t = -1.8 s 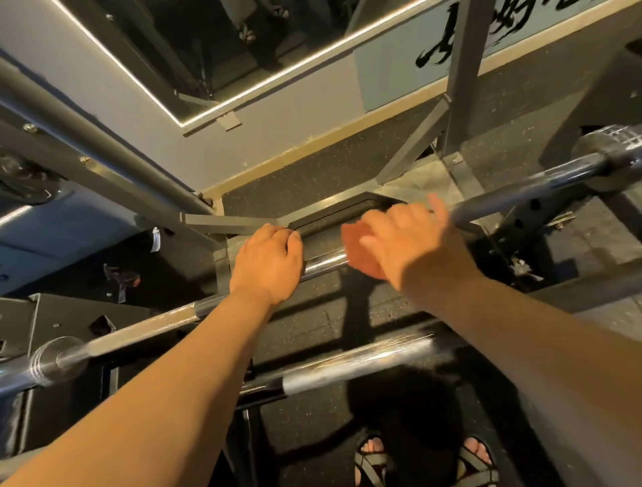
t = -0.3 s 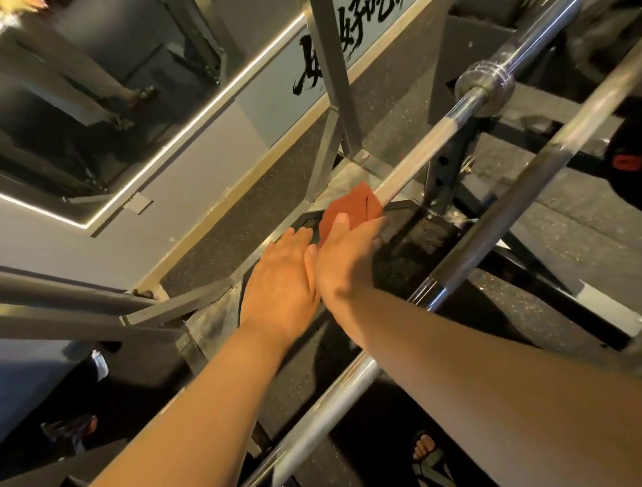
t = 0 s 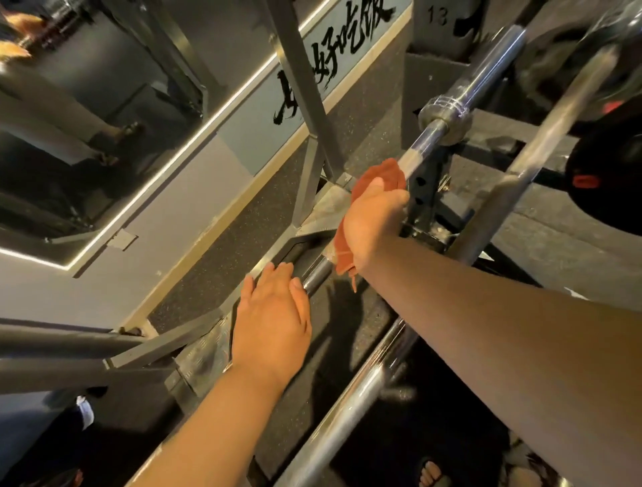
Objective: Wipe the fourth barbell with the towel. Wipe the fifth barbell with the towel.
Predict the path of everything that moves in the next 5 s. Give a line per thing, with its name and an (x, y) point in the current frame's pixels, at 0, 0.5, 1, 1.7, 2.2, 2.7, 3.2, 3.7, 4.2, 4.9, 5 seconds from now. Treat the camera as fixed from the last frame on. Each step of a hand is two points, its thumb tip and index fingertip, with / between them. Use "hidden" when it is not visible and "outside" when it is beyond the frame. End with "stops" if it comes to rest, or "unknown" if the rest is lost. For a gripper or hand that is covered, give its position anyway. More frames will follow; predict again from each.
orange-red towel: (366, 206) (379, 192) (394, 177) (354, 227) (303, 282) (274, 319) (185, 474) hidden hidden hidden hidden
left hand: (295, 279)/(292, 265) (342, 232)/(332, 219) (344, 231)/(332, 221) (327, 247)/(318, 226) (239, 338)/(238, 318) (166, 402)/(182, 380) (114, 469)/(169, 441) unknown
right hand: (382, 181)/(395, 188) (395, 162)/(400, 180) (395, 163)/(398, 172) (357, 210)/(368, 219) (294, 276)/(310, 275) (248, 263)/(274, 239) (163, 460)/(185, 461) unknown

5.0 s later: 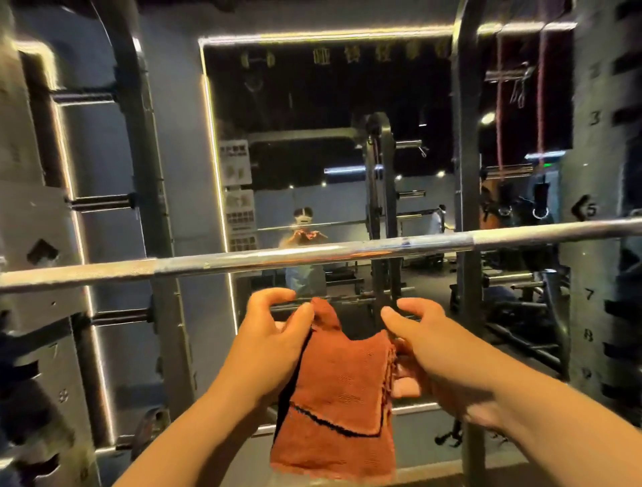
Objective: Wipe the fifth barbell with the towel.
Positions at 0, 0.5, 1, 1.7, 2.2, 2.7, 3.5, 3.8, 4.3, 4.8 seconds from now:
orange-red towel: (336, 392) (375, 325) (439, 176) (413, 234) (395, 240) (399, 235) (425, 230) (412, 230) (413, 228) (415, 238)
left hand: (311, 300)/(299, 288) (356, 307)/(353, 307) (387, 178)/(386, 179) (370, 232)/(359, 240) (369, 228)/(360, 234) (364, 226)/(354, 238) (367, 222)/(351, 245) (363, 235)/(355, 244) (356, 241)/(354, 241) (355, 245)/(353, 238)
right hand: (372, 309)/(380, 307) (393, 296)/(393, 304) (464, 148)/(468, 142) (410, 241)/(404, 233) (392, 239)/(387, 234) (398, 257)/(397, 234) (424, 230)/(418, 231) (419, 224)/(417, 235) (419, 230)/(414, 233) (417, 228)/(414, 239)

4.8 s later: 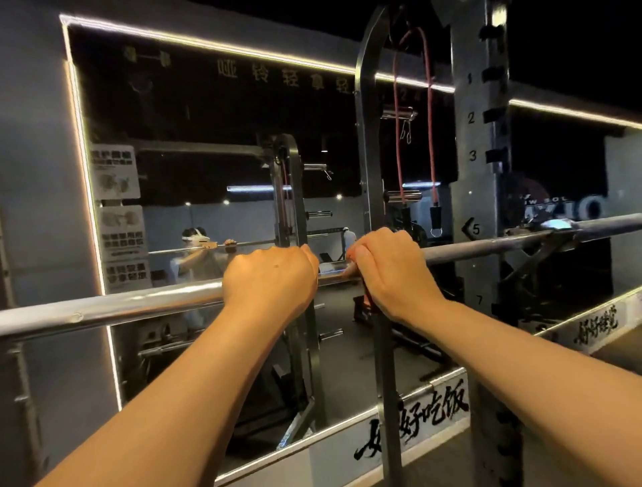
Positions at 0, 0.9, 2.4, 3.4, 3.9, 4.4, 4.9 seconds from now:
orange-red towel: (356, 261) (352, 269) (350, 278) hidden hidden (348, 288) (333, 298)
left hand: (293, 272)/(289, 264) (293, 274)/(291, 264) (293, 281)/(292, 264) (298, 257)/(290, 269) (304, 248)/(287, 273) (302, 249)/(287, 273) (298, 258)/(285, 271)
right hand: (359, 250)/(354, 262) (349, 283)/(344, 256) (337, 299)/(345, 257) (356, 256)/(356, 270) (349, 261)/(351, 267) (346, 253)/(350, 267) (328, 253)/(334, 264)

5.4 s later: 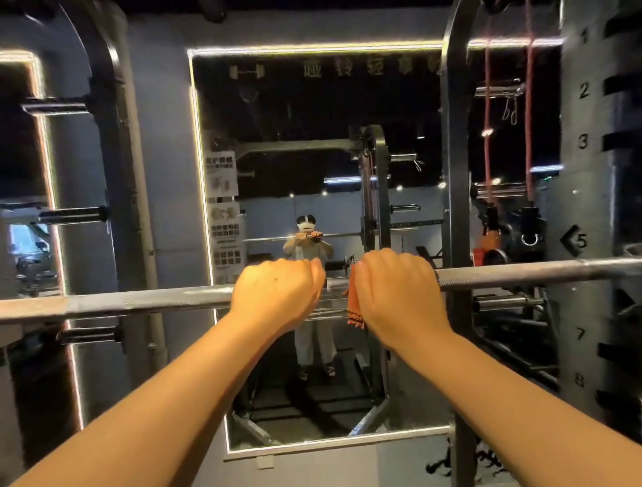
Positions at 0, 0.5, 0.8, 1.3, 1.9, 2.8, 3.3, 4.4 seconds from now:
orange-red towel: (356, 298) (353, 296) (351, 298) (372, 299) (391, 288) (350, 299) hidden (304, 309)
left hand: (313, 267)/(303, 278) (313, 265)/(302, 283) (314, 262)/(302, 285) (312, 261)/(301, 284) (311, 262)/(301, 279) (334, 282)/(328, 266) (335, 260)/(319, 273) (294, 277)/(284, 272)
right hand: (361, 265)/(365, 283) (350, 263)/(358, 268) (351, 288)/(353, 273) (376, 282)/(371, 269) (408, 256)/(415, 281) (373, 251)/(369, 260) (363, 261)/(372, 271) (335, 247)/(352, 278)

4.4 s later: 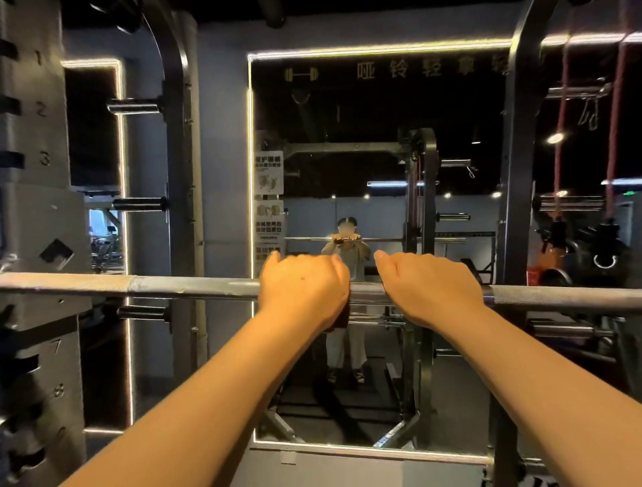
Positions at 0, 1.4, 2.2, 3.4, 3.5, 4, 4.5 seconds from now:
orange-red towel: (342, 311) (378, 311) (345, 301) (364, 306) (366, 307) (368, 306) (369, 313)
left hand: (335, 278)/(325, 272) (373, 285)/(368, 285) (330, 264)/(319, 282) (354, 277)/(343, 285) (357, 275)/(344, 284) (356, 264)/(342, 286) (358, 274)/(349, 290)

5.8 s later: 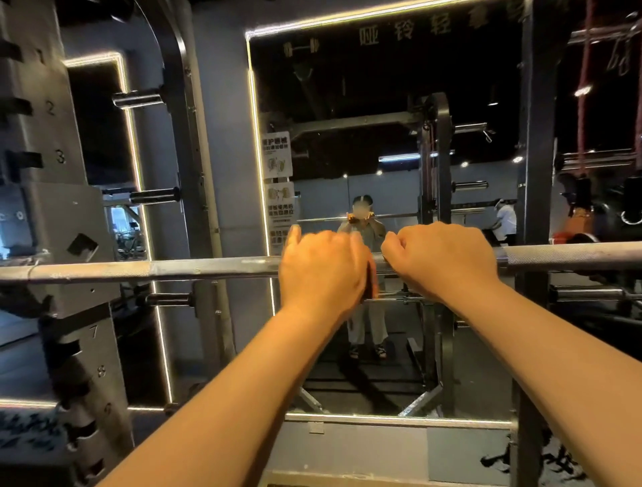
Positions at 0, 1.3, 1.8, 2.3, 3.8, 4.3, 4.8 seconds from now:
orange-red towel: (369, 278) (354, 276) (361, 272) (362, 273) (371, 280) (370, 281) (364, 272)
left hand: (359, 244)/(348, 259) (345, 262)/(341, 246) (355, 259)/(346, 250) (354, 255)/(344, 247) (361, 248)/(354, 254) (361, 243)/(352, 253) (353, 230)/(346, 249)
right hand: (390, 226)/(413, 259) (377, 238)/(391, 259) (375, 236)/(394, 256) (378, 237)/(394, 262) (381, 230)/(393, 257) (377, 232)/(396, 263) (375, 232)/(395, 264)

